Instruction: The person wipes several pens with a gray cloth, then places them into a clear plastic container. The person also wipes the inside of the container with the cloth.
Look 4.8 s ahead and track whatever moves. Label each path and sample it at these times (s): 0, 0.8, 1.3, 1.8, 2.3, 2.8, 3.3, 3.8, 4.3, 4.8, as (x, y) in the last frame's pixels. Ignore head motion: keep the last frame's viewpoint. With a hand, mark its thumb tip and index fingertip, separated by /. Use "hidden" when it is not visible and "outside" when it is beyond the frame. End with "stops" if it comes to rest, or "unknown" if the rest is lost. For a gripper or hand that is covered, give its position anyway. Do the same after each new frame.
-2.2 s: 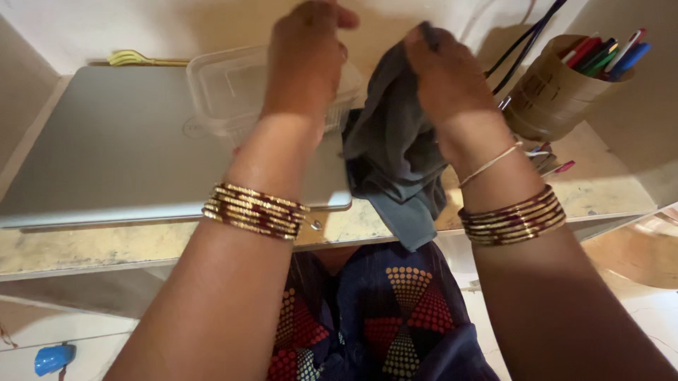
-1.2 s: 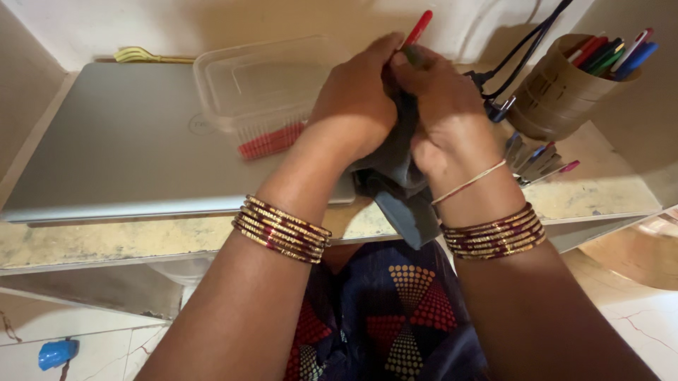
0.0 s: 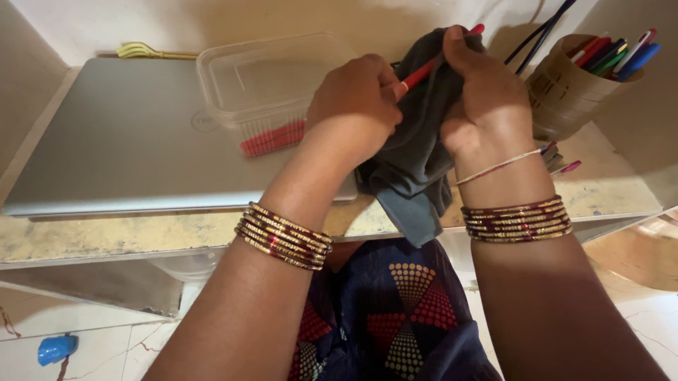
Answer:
red and white pen: (415, 77) (413, 80) (411, 77) (410, 76) (423, 66) (418, 81) stops
left hand: (400, 97)/(392, 96) (402, 84)/(395, 93) (412, 83)/(402, 84) (406, 83)/(396, 92) (421, 63)/(410, 84) (420, 93)/(405, 81) (410, 90)/(406, 100) (413, 90)/(397, 86) (417, 102)/(397, 84) (416, 92)/(410, 91)
right hand: (460, 29)/(447, 37) (483, 23)/(469, 35) (448, 38)/(434, 47) (495, 30)/(488, 22) (452, 35)/(439, 42) (456, 33)/(448, 43) (462, 31)/(454, 43) (469, 29)/(456, 40) (468, 27)/(463, 36) (467, 25)/(458, 37)

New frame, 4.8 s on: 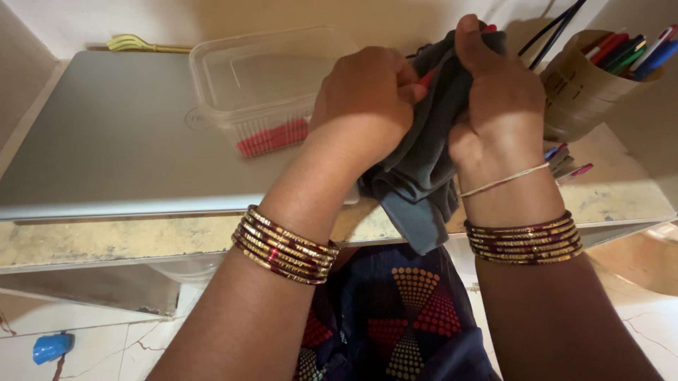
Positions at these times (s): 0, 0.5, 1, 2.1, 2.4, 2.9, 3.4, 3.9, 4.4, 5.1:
gray cloth: (422, 148) (423, 145) (431, 140) (433, 139) (431, 154) (428, 141) (420, 160) (415, 159) (416, 153) (415, 147)
red and white pen: (426, 80) (425, 75) (428, 77) (426, 54) (443, 45) (460, 58) (441, 45) (417, 44) (410, 26) (414, 43)
left hand: (419, 90)/(412, 89) (417, 86)/(411, 87) (411, 87)/(407, 90) (424, 70)/(409, 67) (428, 79)/(423, 79) (416, 21)/(407, 32) (441, 9)/(429, 11) (422, 13)/(401, 20) (419, 9)/(393, 18) outside/(389, 9)
right hand: (474, 20)/(464, 32) (480, 21)/(464, 29) (503, 18)/(487, 19) (498, 8)/(465, 19) (452, 27)/(433, 32) (469, 23)/(470, 17) (430, 43)/(426, 38) (403, 55)/(403, 50) (419, 40)/(392, 41) (424, 55)/(409, 54)

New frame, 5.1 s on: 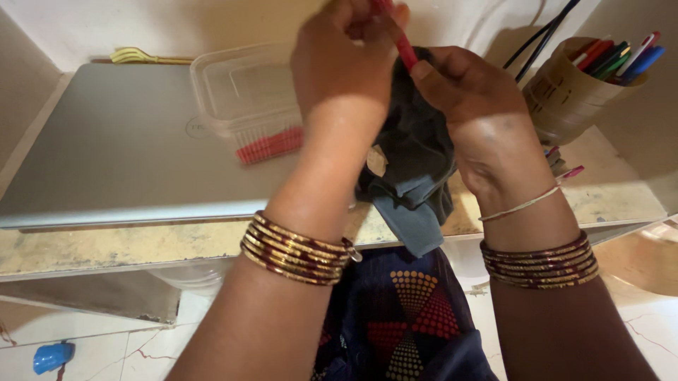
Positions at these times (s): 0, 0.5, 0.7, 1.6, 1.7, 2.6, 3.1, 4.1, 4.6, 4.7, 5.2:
gray cloth: (410, 153) (415, 157) (415, 161) (413, 157) (415, 158) (414, 158) (409, 154) (419, 161) (426, 156) (425, 157) (433, 145)
red and white pen: (407, 54) (406, 56) (398, 44) (387, 41) (388, 39) (382, 42) (333, 30) (419, 75) (422, 94) (421, 85) (423, 106)
left hand: (397, 9)/(382, 22) (405, 27)/(399, 39) (415, 43)/(398, 53) (405, 49)/(400, 47) (408, 45)/(394, 38) (399, 44)/(390, 49) (338, 28)/(355, 25) (399, 92)/(408, 106) (415, 95)/(412, 109) (407, 94)/(409, 110) (413, 112)/(416, 113)
right hand: (417, 65)/(403, 64) (416, 65)/(400, 63) (415, 64)/(402, 70) (414, 67)/(399, 66) (415, 67)/(401, 65) (408, 74)/(397, 69) (422, 89)/(421, 82) (427, 76)/(410, 71) (453, 56)/(441, 58) (441, 63)/(430, 68) (472, 53)/(464, 54)

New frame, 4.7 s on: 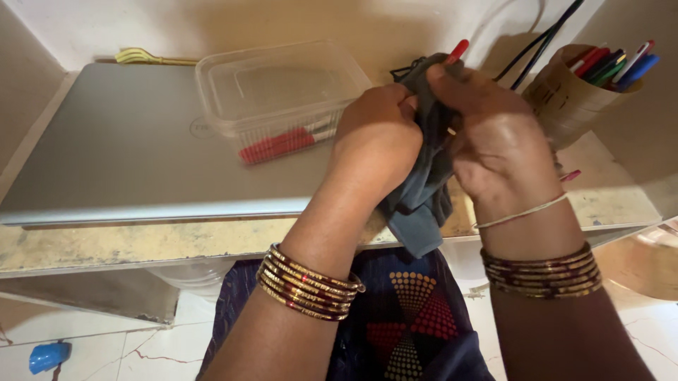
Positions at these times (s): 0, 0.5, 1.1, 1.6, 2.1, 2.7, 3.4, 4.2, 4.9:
gray cloth: (427, 161) (435, 149) (436, 147) (421, 149) (416, 154) (415, 185) (409, 172) (401, 161) (412, 158)
red and white pen: (424, 90) (426, 110) (425, 111) (399, 55) (366, 55) (396, 70) (382, 50) (280, 48) (309, 127)
left hand: (410, 99)/(411, 114) (416, 116)/(419, 117) (416, 114)/(415, 119) (390, 34)/(365, 35) (354, 45)/(358, 37) (413, 59)/(390, 72) (382, 38)/(374, 52) (277, 24)/(279, 22) (325, 137)/(331, 134)
right hand: (444, 69)/(433, 74) (475, 59)/(466, 60) (487, 67)/(486, 60) (480, 77)/(472, 73) (451, 79)/(444, 78) (398, 104)/(386, 76) (399, 100)/(389, 90) (407, 102)/(404, 103) (462, 83)/(455, 88)

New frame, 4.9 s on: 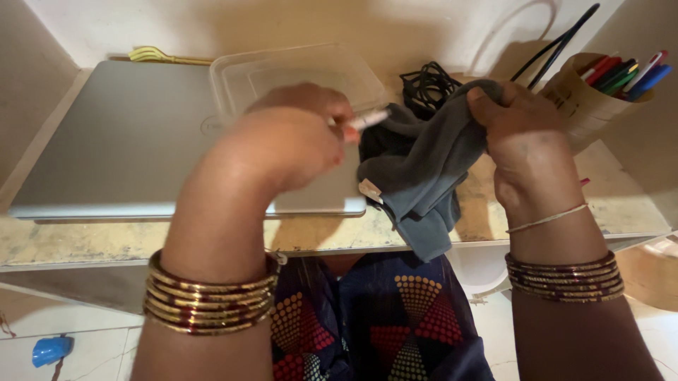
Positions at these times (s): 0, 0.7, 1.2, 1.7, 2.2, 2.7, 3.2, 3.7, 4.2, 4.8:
gray cloth: (422, 164) (418, 165) (419, 163) (419, 164) (420, 164) (440, 167) (475, 158) (490, 162) stops
red and white pen: (323, 131) (328, 116) (306, 93) (308, 99) (309, 101) stops
clear plastic container lid: (297, 83) (291, 55) (294, 26) (295, 50) (296, 53) (299, 79) stops
left hand: (337, 141)/(342, 138) (341, 114)/(344, 123) (338, 87)/(338, 78) (331, 96)/(332, 92) (327, 100)/(320, 94) (426, 110)/(398, 115) (459, 133)/(449, 109) (461, 134)/(456, 106) stops
right hand: (474, 91)/(467, 95) (468, 95)/(460, 97) (467, 94)/(456, 99) (465, 94)/(457, 97) (465, 92)/(455, 96) (487, 92)/(480, 89) (567, 75)/(568, 73) (582, 84)/(604, 86) (608, 65)/(609, 98) (572, 88)/(597, 98)

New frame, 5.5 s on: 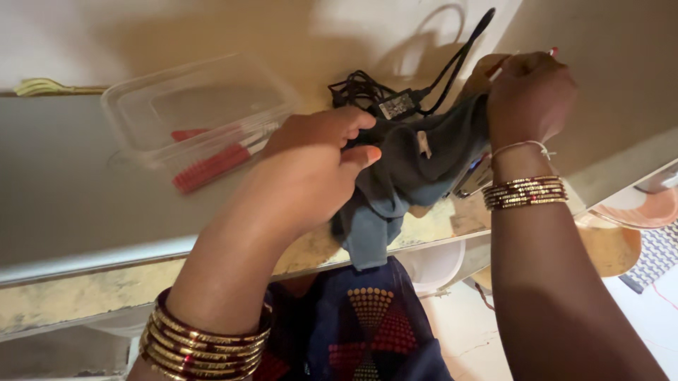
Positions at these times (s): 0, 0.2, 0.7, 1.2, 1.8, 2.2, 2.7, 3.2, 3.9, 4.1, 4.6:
gray cloth: (413, 171) (412, 170) (394, 181) (363, 195) (353, 201) (371, 175) (366, 166) (366, 181) (365, 191) (368, 188) (363, 192)
mint green pen: hidden hidden (405, 71) (353, 87) (297, 104) (302, 94) (350, 103) (351, 103) (350, 116) (353, 120) (352, 123)
left hand: (374, 150)/(368, 124) (375, 149)/(369, 122) (355, 117)/(355, 120) (320, 95)/(333, 126) (291, 101)/(263, 87) (297, 115)/(309, 107) (339, 125)/(342, 121) (340, 130)/(341, 124) (338, 136)/(331, 131) (344, 140)/(338, 130) (341, 142)/(337, 137)
right hand: (520, 61)/(513, 62) (529, 44)/(519, 47) (423, 64)/(406, 55) (348, 128)/(332, 116) (328, 162)/(310, 142) (415, 85)/(408, 80) (400, 80)/(393, 51) (370, 109)/(371, 113) (357, 129)/(346, 125) (369, 124)/(357, 122) (355, 128)/(343, 125)

